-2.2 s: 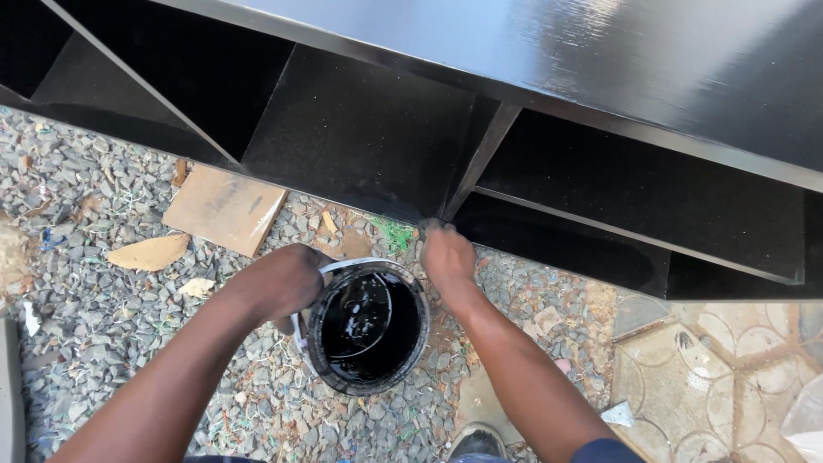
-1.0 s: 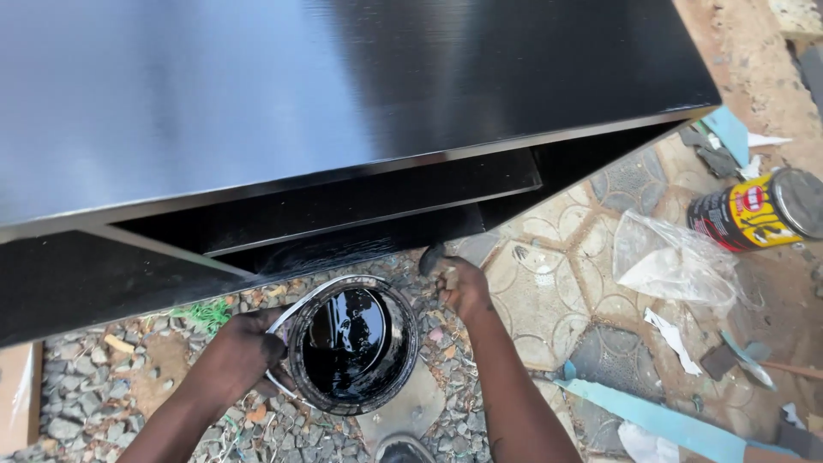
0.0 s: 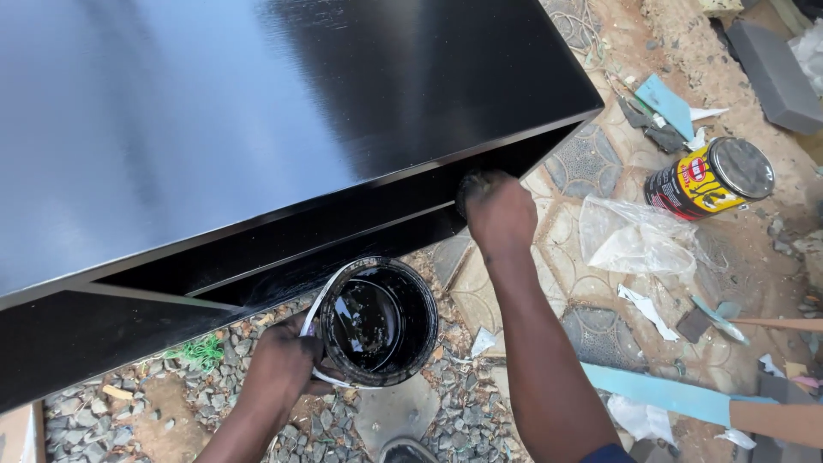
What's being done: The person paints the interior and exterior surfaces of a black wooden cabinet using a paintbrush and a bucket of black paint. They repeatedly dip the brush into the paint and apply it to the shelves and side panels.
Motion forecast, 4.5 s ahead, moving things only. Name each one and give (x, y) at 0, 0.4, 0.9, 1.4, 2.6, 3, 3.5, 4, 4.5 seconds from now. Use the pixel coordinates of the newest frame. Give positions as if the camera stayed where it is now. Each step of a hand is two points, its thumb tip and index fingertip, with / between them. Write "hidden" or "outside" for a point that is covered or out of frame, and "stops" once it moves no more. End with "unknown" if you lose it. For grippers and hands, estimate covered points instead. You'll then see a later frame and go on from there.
purple paint bucket with white handle: (375, 322) (350, 333) (306, 374) (296, 398) outside outside outside outside (434, 383)
paint-soaked black sponge applicator: (475, 194) (439, 247) (309, 277) (358, 313) (226, 347) (214, 370) (316, 383) outside (555, 229)
left hand: (316, 353)/(315, 332) (287, 364)/(275, 328) (237, 409)/(244, 379) (233, 434)/(228, 437) outside outside outside outside outside/(361, 440)
right hand: (479, 185)/(475, 187) (453, 239)/(443, 229) (330, 269)/(323, 264) (376, 306)/(367, 307) (235, 347)/(227, 346) (218, 371)/(224, 357) (341, 386)/(326, 369) outside (564, 245)/(562, 231)

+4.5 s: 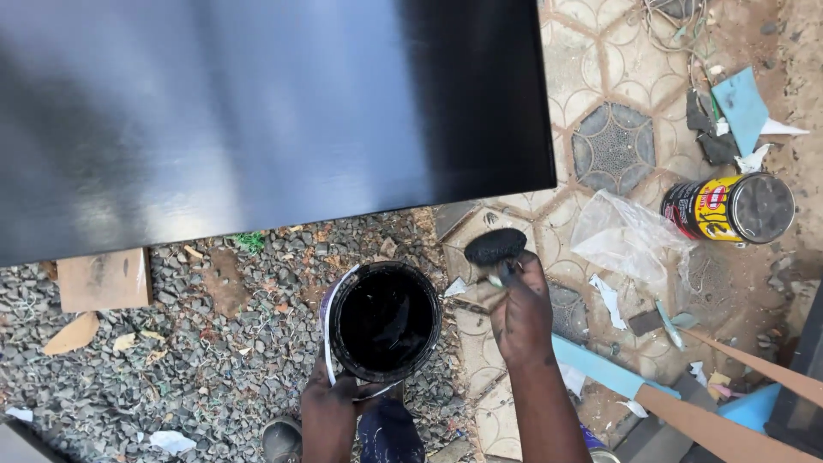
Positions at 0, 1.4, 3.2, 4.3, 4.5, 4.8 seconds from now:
purple paint bucket with white handle: (382, 323) (407, 304) (131, 419) hidden hidden hidden
paint-soaked black sponge applicator: (495, 250) (542, 236) outside hidden hidden hidden
left hand: (351, 391)/(332, 341) (377, 367)/(356, 320) outside unknown
right hand: (494, 265)/(501, 251) (556, 241)/(547, 231) outside unknown

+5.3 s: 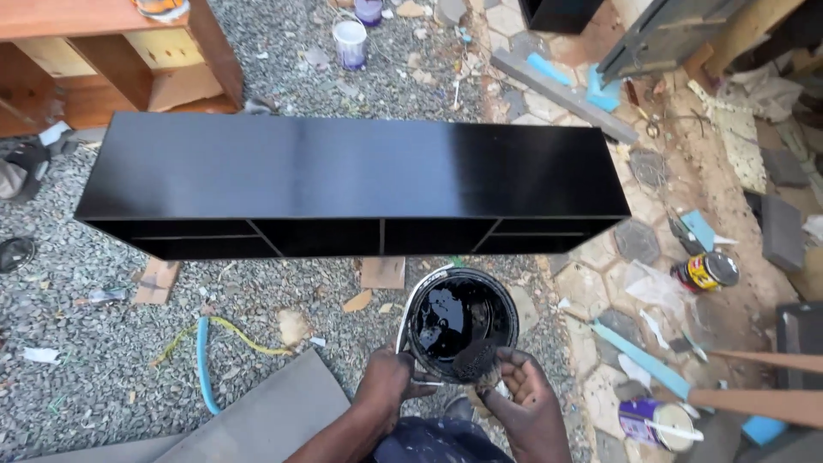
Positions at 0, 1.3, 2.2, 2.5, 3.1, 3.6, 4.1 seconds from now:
purple paint bucket with white handle: (460, 324) (465, 349) (468, 348) (467, 347) (482, 343) (494, 345) (500, 349)
paint-soaked black sponge applicator: (476, 363) (496, 376) (496, 381) (505, 384) (520, 371) (531, 370) (535, 376)
left hand: (414, 382)/(404, 363) (417, 385)/(406, 364) (413, 390)/(421, 391) (409, 394)/(423, 376) (421, 384)/(420, 346) (432, 386)/(434, 343) (436, 391)/(439, 350)
right hand: (479, 390)/(498, 353) (507, 395)/(514, 380) (501, 390)/(499, 386) (495, 399)/(512, 382) (518, 392)/(541, 374) (533, 390)/(556, 368) (538, 395)/(558, 370)

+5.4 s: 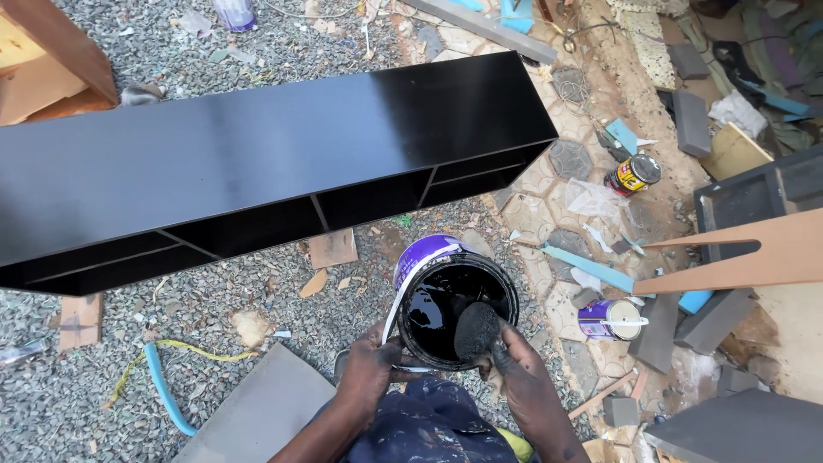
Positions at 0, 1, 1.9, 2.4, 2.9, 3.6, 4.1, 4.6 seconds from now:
purple paint bucket with white handle: (455, 305) (466, 316) (468, 303) (478, 305) (480, 308) (465, 311) (464, 313) (465, 305)
paint-soaked black sponge applicator: (477, 332) (478, 339) (468, 320) (457, 307) (454, 309) (478, 333) (455, 343) (478, 326)
left hand: (400, 347)/(389, 317) (408, 354)/(402, 320) (412, 345)/(415, 307) (417, 343)/(420, 307) (417, 344)/(418, 310) (412, 346)/(411, 313) (421, 340)/(415, 321) (419, 333)/(415, 321)
right hand: (493, 345)/(500, 321) (484, 357)/(495, 324) (484, 335)/(480, 309) (458, 309)/(454, 305) (460, 317)/(460, 317) (489, 314)/(478, 308) (463, 338)/(452, 326) (495, 328)/(485, 307)

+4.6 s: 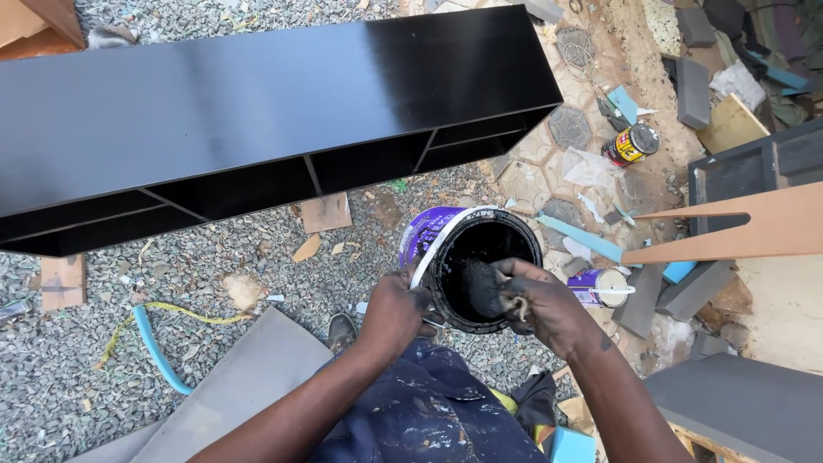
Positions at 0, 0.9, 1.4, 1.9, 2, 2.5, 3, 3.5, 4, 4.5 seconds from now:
purple paint bucket with white handle: (473, 268) (467, 262) (464, 253) (465, 257) (465, 252) (474, 218) (506, 169) (518, 155) (494, 162) (466, 171)
paint-soaked black sponge applicator: (486, 289) (477, 293) (495, 319) (462, 292) (462, 310) (486, 256) (553, 153) (573, 98) (550, 98) (490, 107)
left hand: (427, 295)/(421, 283) (422, 287)/(416, 270) (418, 285)/(406, 268) (423, 284)/(433, 298) (424, 282)/(434, 296) (439, 242)/(446, 257) (487, 187)/(478, 174) (504, 164)/(494, 159) (485, 173)/(471, 170) (458, 186)/(444, 182)
right hand: (505, 291)/(493, 270) (483, 289)/(481, 273) (502, 300)/(484, 292) (476, 287)/(471, 278) (476, 288)/(469, 294) (484, 246)/(485, 250) (560, 141)/(551, 146) (577, 94)/(577, 94) (553, 93)/(553, 92) (493, 104)/(491, 103)

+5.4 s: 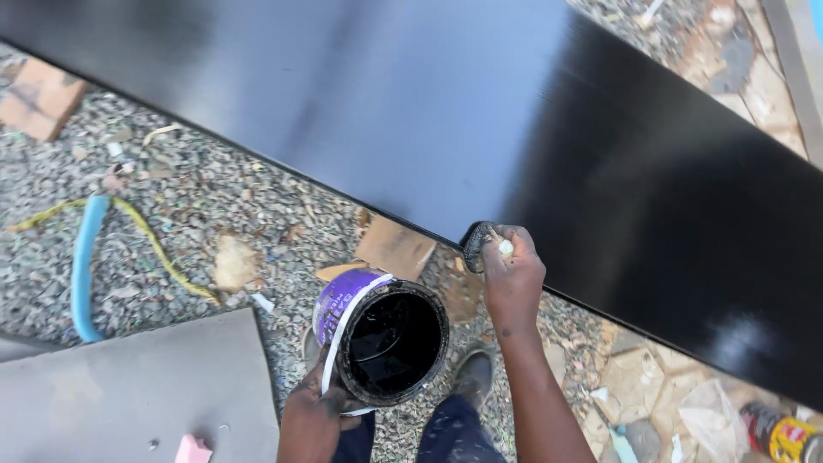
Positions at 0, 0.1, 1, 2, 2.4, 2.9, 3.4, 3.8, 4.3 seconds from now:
purple paint bucket with white handle: (383, 338) (351, 328) (102, 185) outside outside (101, 197) (325, 306) (462, 372) (484, 391)
paint-soaked black sponge applicator: (481, 246) (448, 230) (138, 60) outside outside (98, 192) (334, 339) (464, 370) (473, 370)
left hand: (340, 394)/(335, 348) (306, 385)/(299, 340) (32, 251)/(50, 243) outside outside (5, 230)/(45, 206) (264, 333)/(273, 294) (404, 390)/(409, 374) (435, 409)/(435, 381)
right hand: (495, 244)/(497, 235) (462, 227)/(461, 220) (133, 49)/(157, 53) outside outside (103, 202)/(134, 189) (341, 351)/(351, 330) (465, 380)/(458, 369) (474, 383)/(464, 379)

